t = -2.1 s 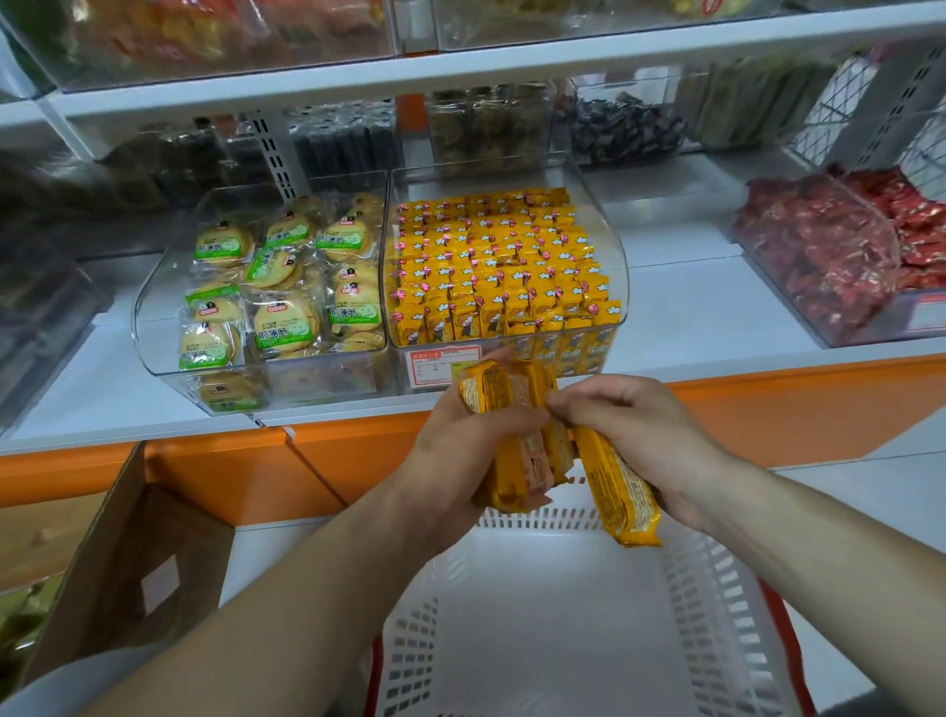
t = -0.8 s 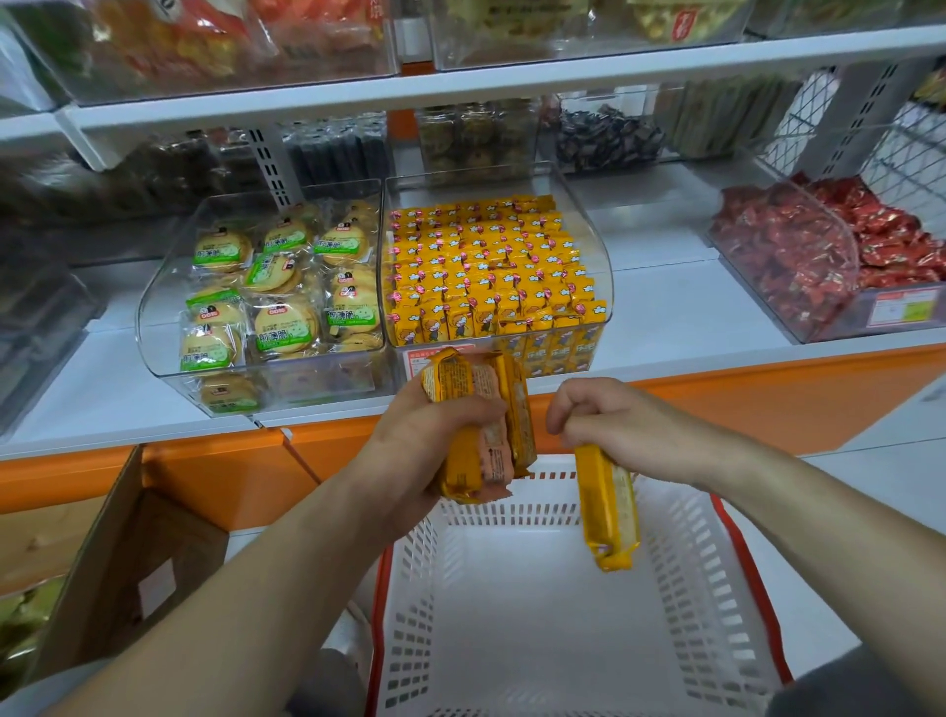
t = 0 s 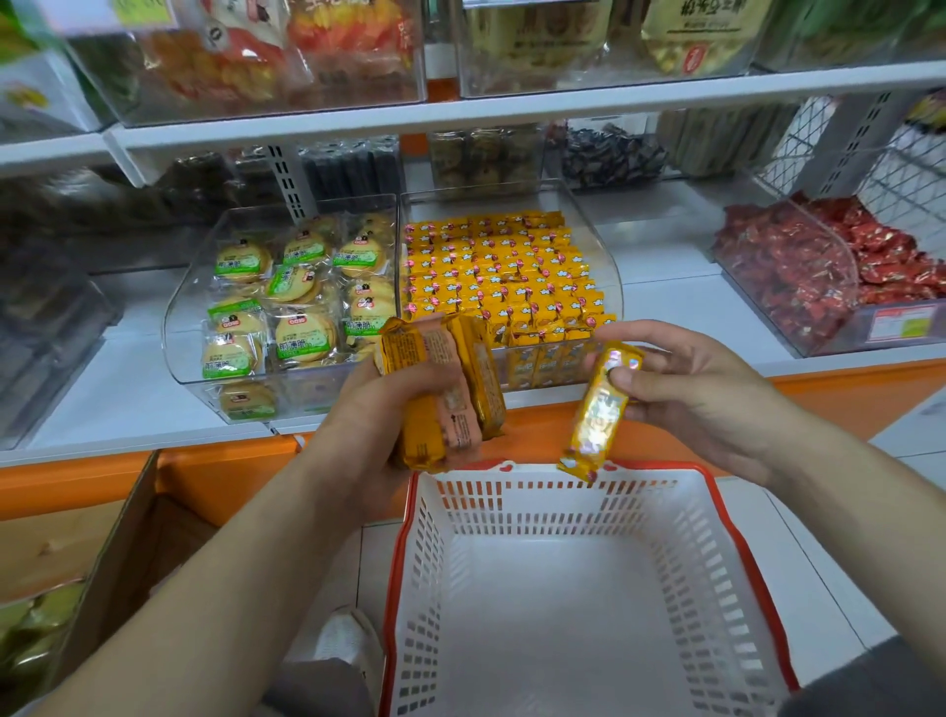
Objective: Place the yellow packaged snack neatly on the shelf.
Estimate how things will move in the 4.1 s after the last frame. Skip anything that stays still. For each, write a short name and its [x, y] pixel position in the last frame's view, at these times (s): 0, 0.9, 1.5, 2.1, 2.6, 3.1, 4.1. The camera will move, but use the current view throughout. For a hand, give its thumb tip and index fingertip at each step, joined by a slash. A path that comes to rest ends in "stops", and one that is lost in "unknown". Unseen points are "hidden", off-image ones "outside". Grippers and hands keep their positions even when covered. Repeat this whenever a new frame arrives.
yellow snack packet: [599, 412] [493, 326] hidden hidden hidden hidden hidden
yellow snack packet: [479, 375] [434, 344] [432, 335] [510, 358] [542, 365] [484, 301] [465, 334]
yellow snack packet: [415, 396] [376, 372] [377, 364] [419, 384] [433, 419] [373, 398] [375, 384]
pink snack packet: [449, 387] [408, 359] [409, 353] [453, 380] [459, 419] hidden hidden
left hand: [464, 377]/[455, 335] [417, 344]/[396, 316] [418, 336]/[392, 302] [464, 366]/[463, 339] [462, 362]/[468, 371] [409, 345]/[394, 348] [408, 334]/[372, 324]
right hand: [615, 380]/[593, 342] [495, 328]/[481, 295] [492, 380]/[484, 323] [514, 364]/[498, 300] [525, 332]/[503, 319] [483, 306]/[491, 255] [470, 331]/[453, 315]

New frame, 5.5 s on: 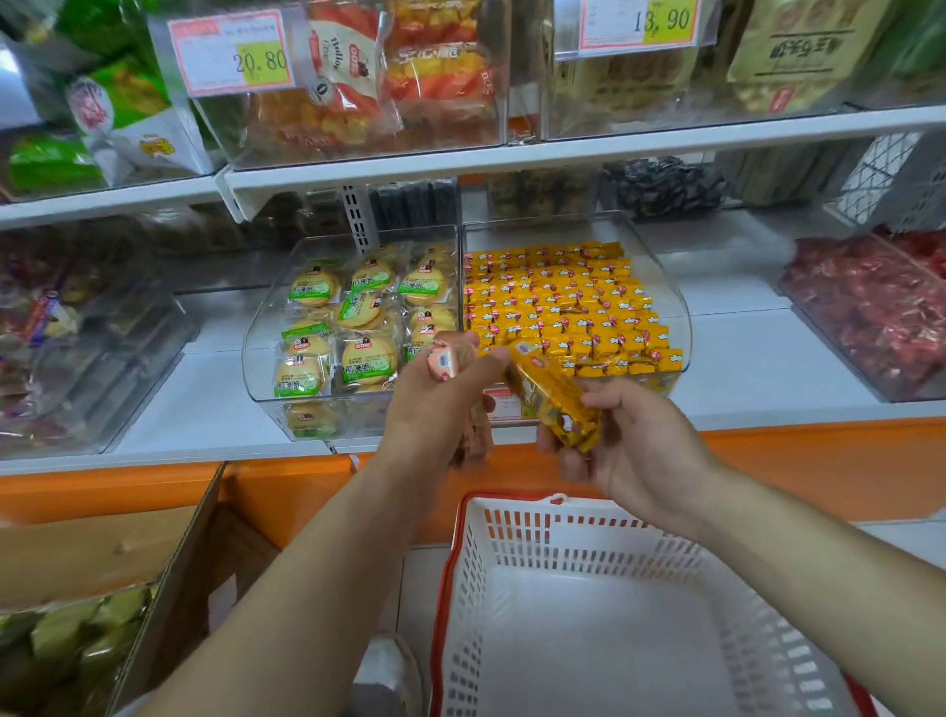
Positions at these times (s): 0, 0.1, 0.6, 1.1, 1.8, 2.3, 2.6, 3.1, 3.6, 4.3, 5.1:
yellow snack packet: [554, 396] [562, 400] [557, 406] [544, 317] [513, 363] hidden hidden hidden hidden hidden hidden
pink snack packet: [464, 393] [465, 395] [461, 392] [442, 428] [418, 408] [522, 389] [577, 376] [583, 363] [580, 377] [489, 336] [486, 357]
left hand: [504, 349]/[491, 340] [506, 351]/[499, 335] [511, 360]/[493, 365] [473, 403]/[464, 406] [451, 377]/[414, 358] [556, 408]/[517, 363] [596, 400]/[561, 367] [583, 407]/[552, 367] [483, 363]/[490, 334] [477, 322]/[481, 321] [465, 306]/[475, 303]
right hand: [573, 398]/[533, 391] [578, 386]/[542, 404] [563, 397]/[541, 369] [531, 310]/[518, 259] [499, 373]/[488, 346] [533, 353]/[513, 339] [584, 386]/[574, 351] [594, 349]/[593, 314] [590, 355]/[586, 320] [510, 341]/[496, 303] [474, 361]/[474, 336]

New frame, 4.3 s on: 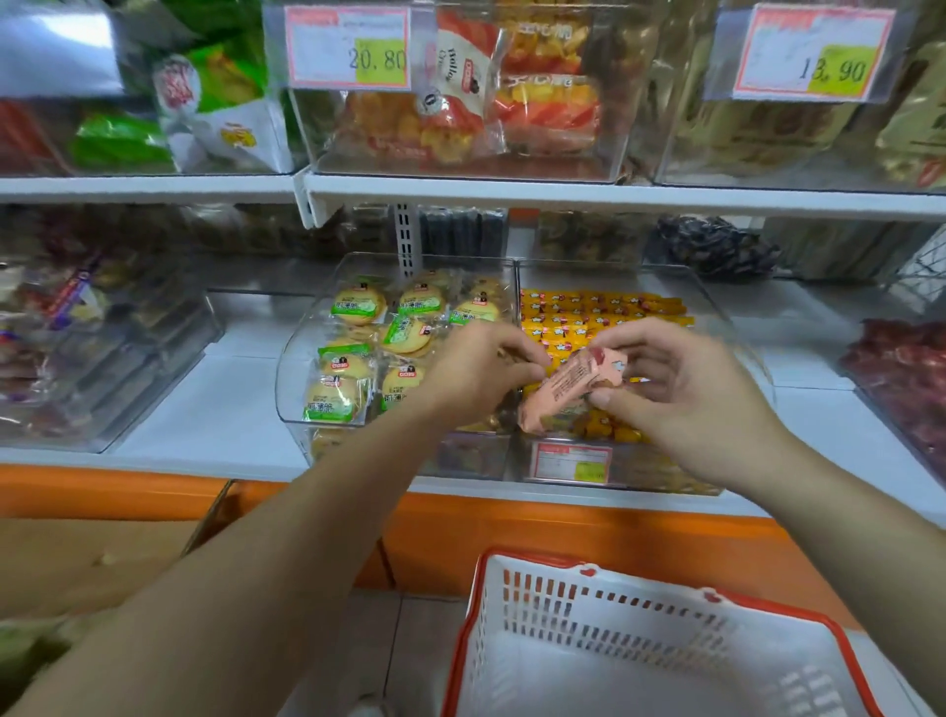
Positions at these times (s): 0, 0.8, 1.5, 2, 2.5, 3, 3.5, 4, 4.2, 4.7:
pink snack packet: [572, 389] [547, 407] [539, 408] [543, 409] [546, 415] [544, 410] [541, 413] hidden hidden hidden
left hand: [542, 367]/[549, 367] [530, 348]/[544, 346] [557, 405]/[562, 359] [561, 429]/[546, 390] [556, 440]/[552, 393] [553, 428]/[547, 387] [552, 425]/[549, 401] [557, 421]/[548, 411] [538, 432]/[539, 417] [537, 441]/[543, 412]
right hand: [591, 396]/[590, 353] [534, 409]/[535, 381] [569, 404]/[567, 390] [570, 425]/[567, 391] [574, 427]/[573, 397] [560, 407]/[560, 395] [569, 416]/[563, 423] [564, 449]/[556, 419] [572, 364]/[551, 344] [528, 386]/[526, 368]

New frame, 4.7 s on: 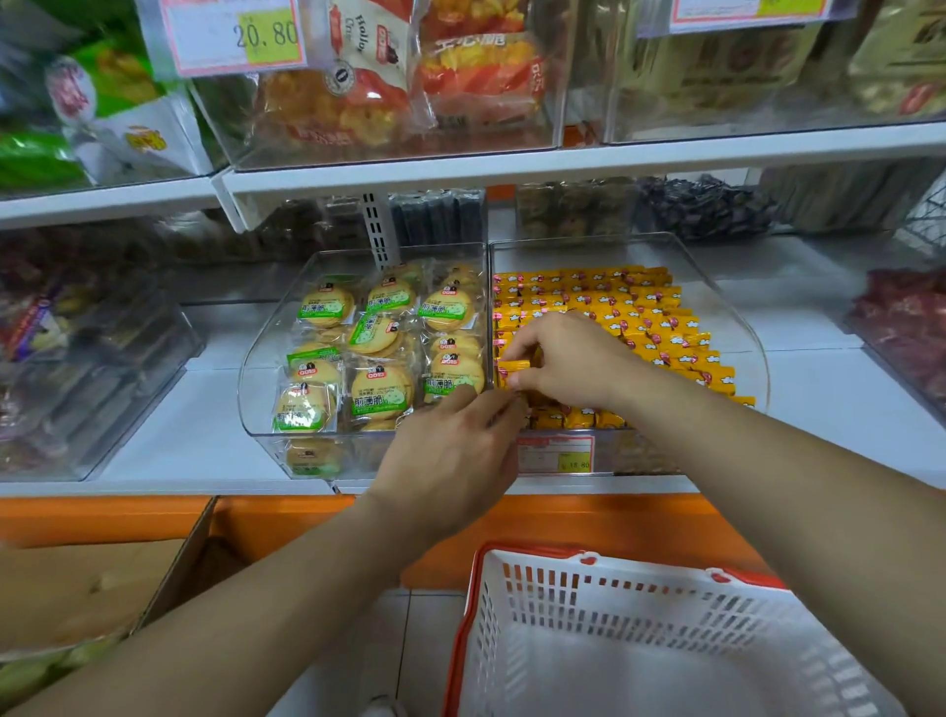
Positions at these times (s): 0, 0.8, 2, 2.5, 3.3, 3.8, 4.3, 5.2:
left hand: [509, 435]/[516, 403] [598, 458]/[572, 370] [592, 353]/[578, 318] [584, 315]/[567, 284] [587, 298]/[561, 276] [584, 298]/[563, 276] [591, 293]/[575, 270] [603, 341]/[587, 313]
right hand: [501, 376]/[499, 357] [580, 387]/[594, 337] [606, 353]/[607, 319] [602, 318]/[611, 281] [602, 299]/[616, 273] [599, 297]/[600, 274] [596, 297]/[597, 275] [623, 346]/[633, 315]

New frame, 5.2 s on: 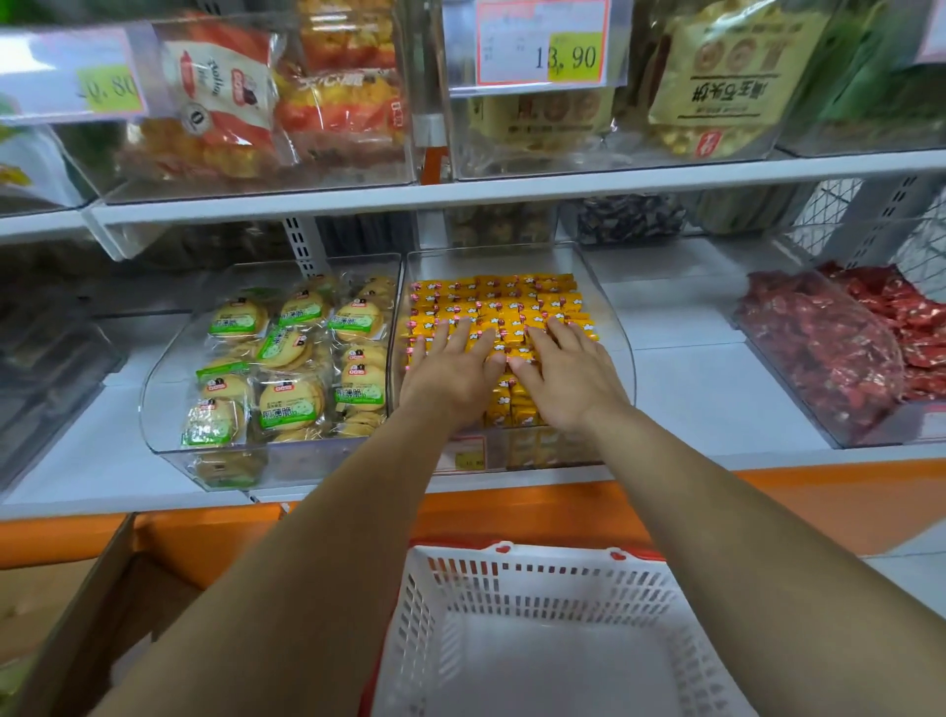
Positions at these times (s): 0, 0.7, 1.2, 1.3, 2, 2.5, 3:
left hand: [499, 349]/[490, 321] [505, 439]/[507, 395] [500, 417]/[497, 376] [503, 414]/[498, 376] [505, 414]/[493, 370] [505, 444]/[502, 384] [491, 437]/[482, 371]
right hand: [515, 354]/[529, 323] [526, 457]/[516, 390] [518, 408]/[517, 366] [517, 405]/[518, 367] [515, 402]/[515, 369] [519, 449]/[518, 384] [515, 448]/[522, 387]

